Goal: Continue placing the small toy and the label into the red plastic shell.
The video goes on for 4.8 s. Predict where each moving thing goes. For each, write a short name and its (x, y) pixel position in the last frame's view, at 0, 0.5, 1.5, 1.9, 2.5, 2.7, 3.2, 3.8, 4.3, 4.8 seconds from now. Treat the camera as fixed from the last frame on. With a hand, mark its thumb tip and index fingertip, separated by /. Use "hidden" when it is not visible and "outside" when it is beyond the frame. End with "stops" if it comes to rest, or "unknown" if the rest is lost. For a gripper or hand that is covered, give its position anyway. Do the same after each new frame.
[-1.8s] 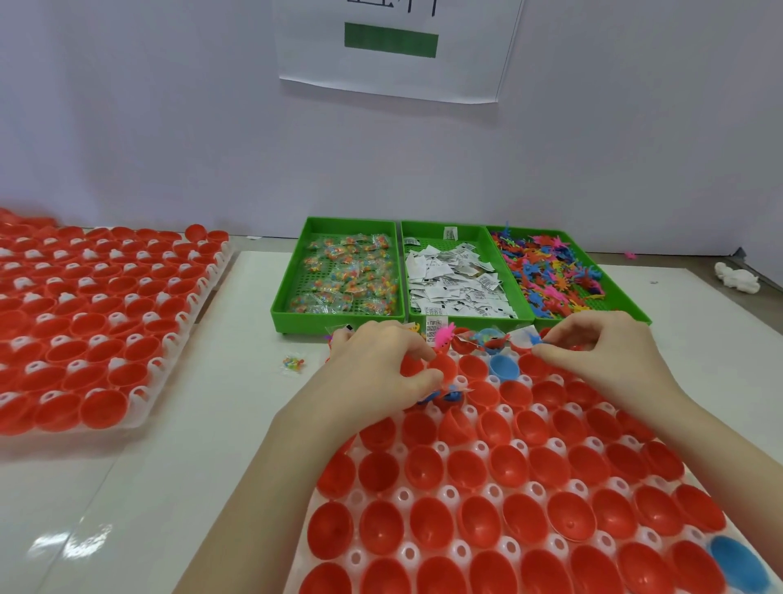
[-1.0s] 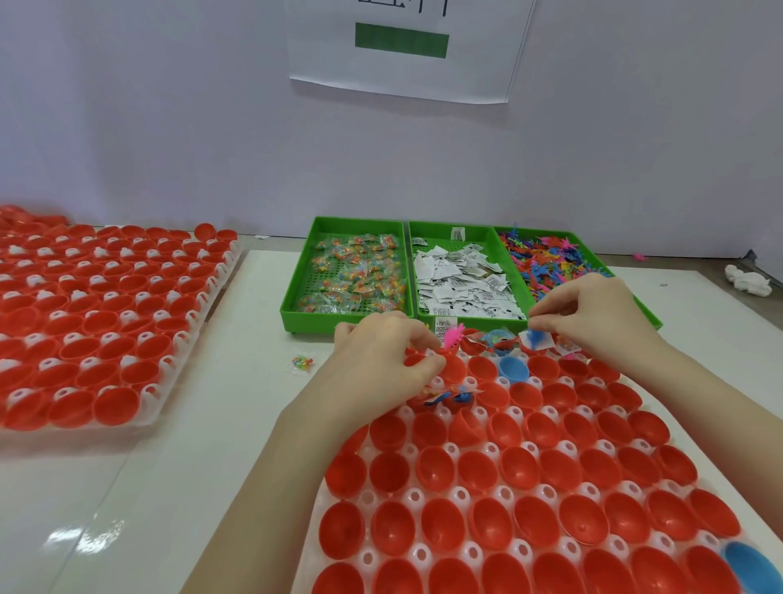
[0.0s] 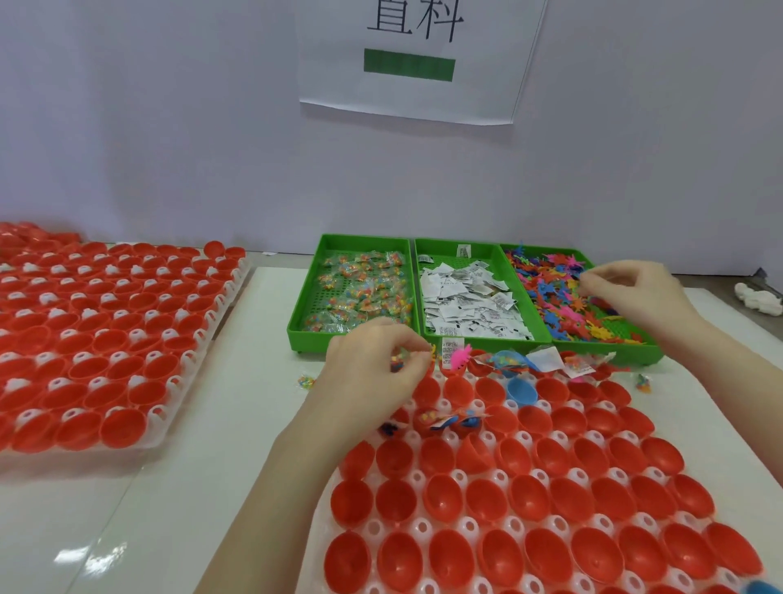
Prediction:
red toy with label and candy packet: hidden hidden (345, 269) (376, 286) (468, 316) (471, 323) (473, 313) (502, 310) (511, 377) (500, 415)
left hand: (431, 344)/(437, 345) (352, 302)/(338, 301) (369, 257)/(371, 252) (417, 273)/(413, 317) (477, 301)/(487, 319) (484, 302)/(505, 318) (471, 285)/(496, 318) (513, 294)/(534, 294) (470, 331)/(464, 324) (357, 275)/(350, 268)
right hand: (572, 277)/(572, 277) (568, 333)/(584, 325) (502, 331)/(527, 339) (513, 331)/(520, 332) (477, 293)/(492, 309) (482, 303)/(488, 318) (550, 269)/(525, 234) (520, 287)/(562, 200) (522, 366)/(509, 377) (493, 401)/(482, 399)

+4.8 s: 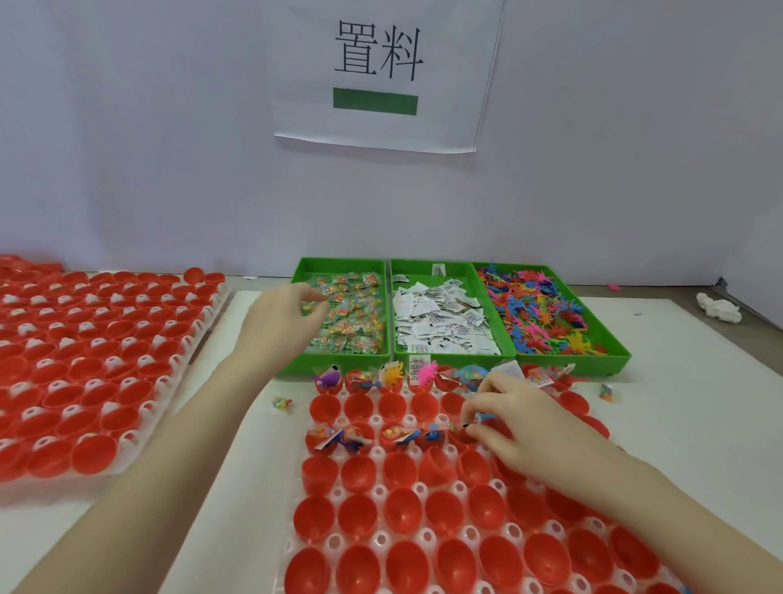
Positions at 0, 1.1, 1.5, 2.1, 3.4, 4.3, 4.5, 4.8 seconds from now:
yellow toy with label and candy packet: hidden hidden (497, 303) hidden (455, 342) (480, 356) (480, 380) (485, 382)
left hand: (328, 297)/(323, 291) (295, 281)/(290, 300) (292, 303)/(321, 299) (314, 296)/(339, 289) (413, 324)/(438, 342) (475, 365)/(486, 377) (479, 373)/(490, 380) (489, 361)/(514, 384)
right hand: (454, 415)/(446, 413) (567, 312)/(571, 327) (495, 310)/(485, 289) (477, 344)/(484, 337) (410, 354)/(403, 335) (491, 374)/(474, 317) (484, 398)/(460, 372) (470, 392)/(456, 354)

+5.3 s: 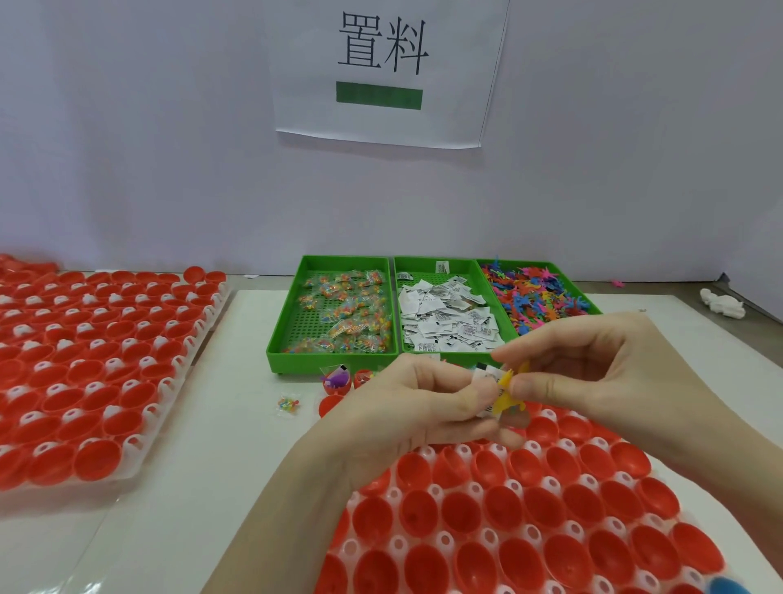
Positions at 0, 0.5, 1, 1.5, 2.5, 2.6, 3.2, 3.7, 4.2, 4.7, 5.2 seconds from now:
yellow toy with label and candy packet: (500, 388) (510, 364) (539, 336) (517, 405) (510, 426) stops
red curved toy with label and candy packet: hidden hidden hidden hidden hidden hidden (315, 288) (320, 258) (325, 271) (329, 280) (342, 288)
left hand: (505, 385)/(535, 409) (511, 368)/(528, 370) (537, 331)/(541, 324) (481, 364)/(481, 363) (355, 332)/(348, 332) (340, 314)/(336, 318) (338, 282)/(338, 287) (350, 254)/(352, 282) (351, 265)/(353, 283) (354, 268)/(349, 300) (368, 284)/(382, 287)
right hand: (515, 404)/(488, 365) (497, 361)/(493, 358) (540, 339)/(517, 317) (507, 399)/(523, 408) (504, 419)/(494, 378) (508, 351)/(517, 341) (544, 343)/(548, 332) (540, 282)/(531, 284) (553, 285)/(559, 274) (563, 291)/(555, 284) (448, 328)/(467, 330)

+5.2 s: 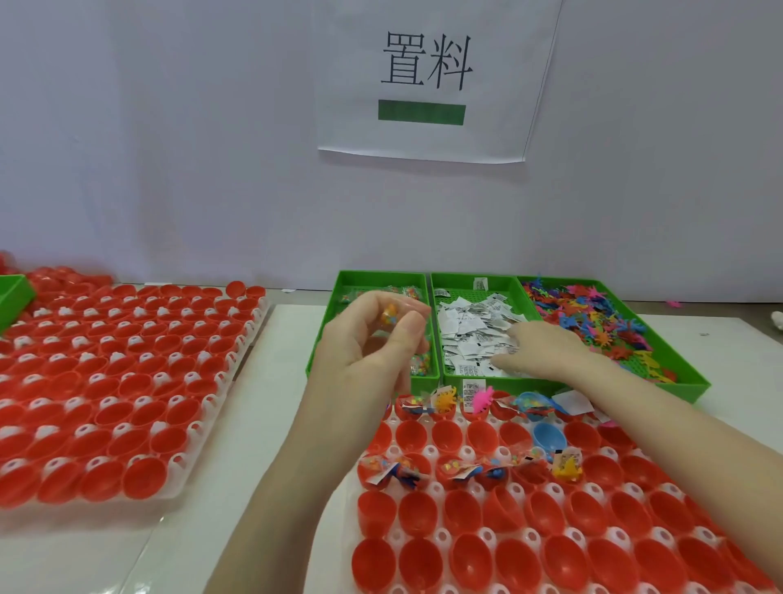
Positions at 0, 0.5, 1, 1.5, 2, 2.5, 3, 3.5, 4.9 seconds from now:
red curved toy with label and candy packet: (391, 315) (420, 352) (509, 354) (543, 371) (565, 390) (593, 406) (637, 350) (609, 457) (604, 463)
left hand: (418, 310)/(435, 316) (413, 330)/(444, 326) (503, 332)/(541, 364) (530, 360)/(562, 372) (558, 369)/(586, 397) (583, 379)/(637, 411) (645, 355)/(650, 344) (530, 324)/(535, 336) (381, 358)/(366, 349)
right hand: (489, 350)/(509, 352) (509, 300)/(516, 309) (508, 373)/(501, 376) (583, 380)/(561, 265) (578, 383)/(572, 294) (589, 404)/(633, 275) (641, 357)/(637, 332) (613, 453)/(596, 436) (626, 563)/(617, 550)

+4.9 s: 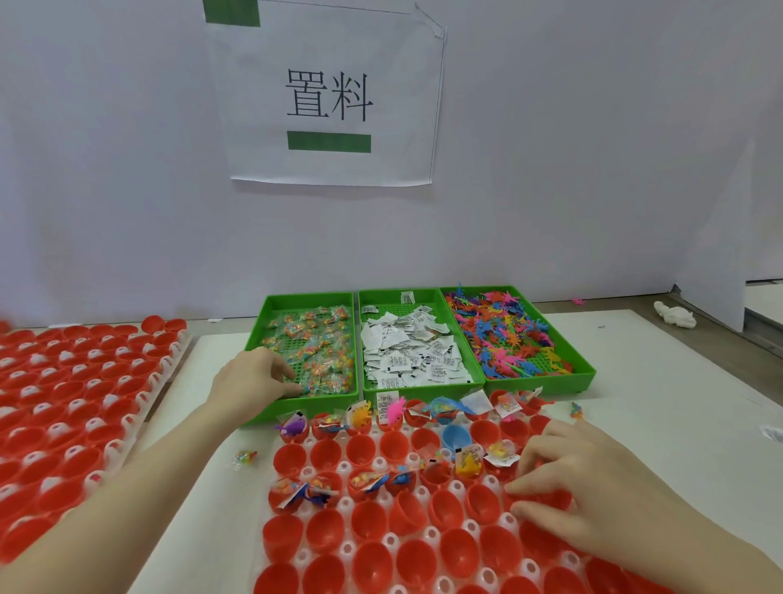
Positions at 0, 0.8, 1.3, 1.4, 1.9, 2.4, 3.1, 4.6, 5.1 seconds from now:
blue toy with label and candy packet: hidden (258, 341) (206, 348) (211, 344) (271, 342) (282, 346) (293, 348) (363, 356) (400, 364)
left hand: (307, 380)/(293, 372) (254, 322)/(251, 336) (234, 326)/(227, 323) (244, 321)/(229, 316) (298, 332)/(295, 325) (306, 336)/(306, 332) (299, 333)/(312, 338) (353, 351)/(358, 338) (404, 365)/(412, 338)
right hand: (513, 544)/(507, 533) (508, 365)/(520, 372) (513, 355)/(520, 344) (511, 346)/(514, 332) (409, 384)/(440, 370) (392, 353)/(429, 363) (411, 336)/(433, 354) (370, 383)/(386, 377) (390, 388)/(398, 380)

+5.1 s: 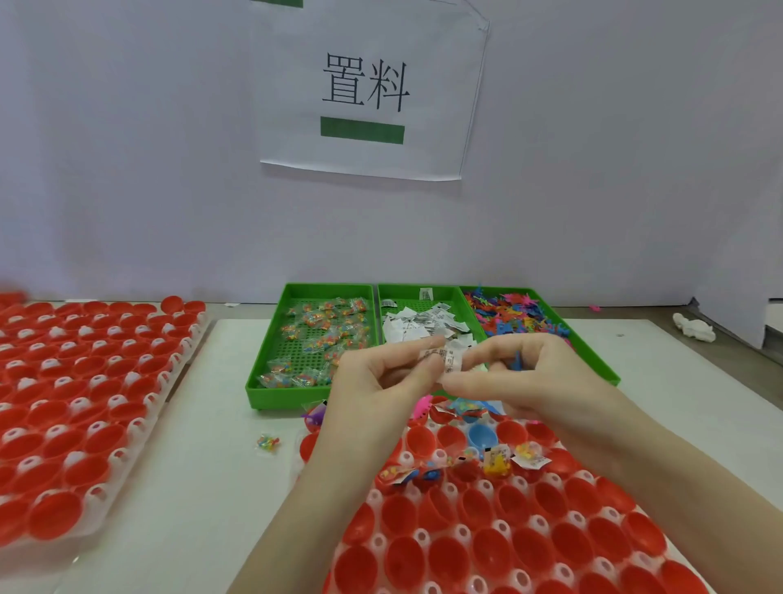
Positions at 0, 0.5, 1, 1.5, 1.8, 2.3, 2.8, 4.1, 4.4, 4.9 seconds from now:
blue toy with label and candy packet: (450, 358) (490, 381) (551, 409) (604, 386) (581, 440) (559, 455) (566, 457) stops
clear candy packet: hidden hidden hidden hidden hidden hidden hidden (282, 369) (274, 324) (286, 340)
left hand: (447, 359)/(458, 332) (477, 367)/(492, 360) (537, 397)/(572, 392) (596, 375)/(593, 372) (528, 361)/(534, 357) (317, 340)/(307, 329) (322, 367)/(301, 346) (289, 367)/(293, 358) (270, 317)/(287, 314) (303, 320)/(302, 323)
right hand: (438, 381)/(441, 374) (504, 407)/(506, 306) (538, 435)/(531, 357) (637, 413)/(595, 369) (582, 448)/(582, 435) (549, 464)/(544, 447) (535, 412)/(538, 401) (502, 322)/(492, 329) (446, 372)/(478, 357) (452, 332)/(466, 347)

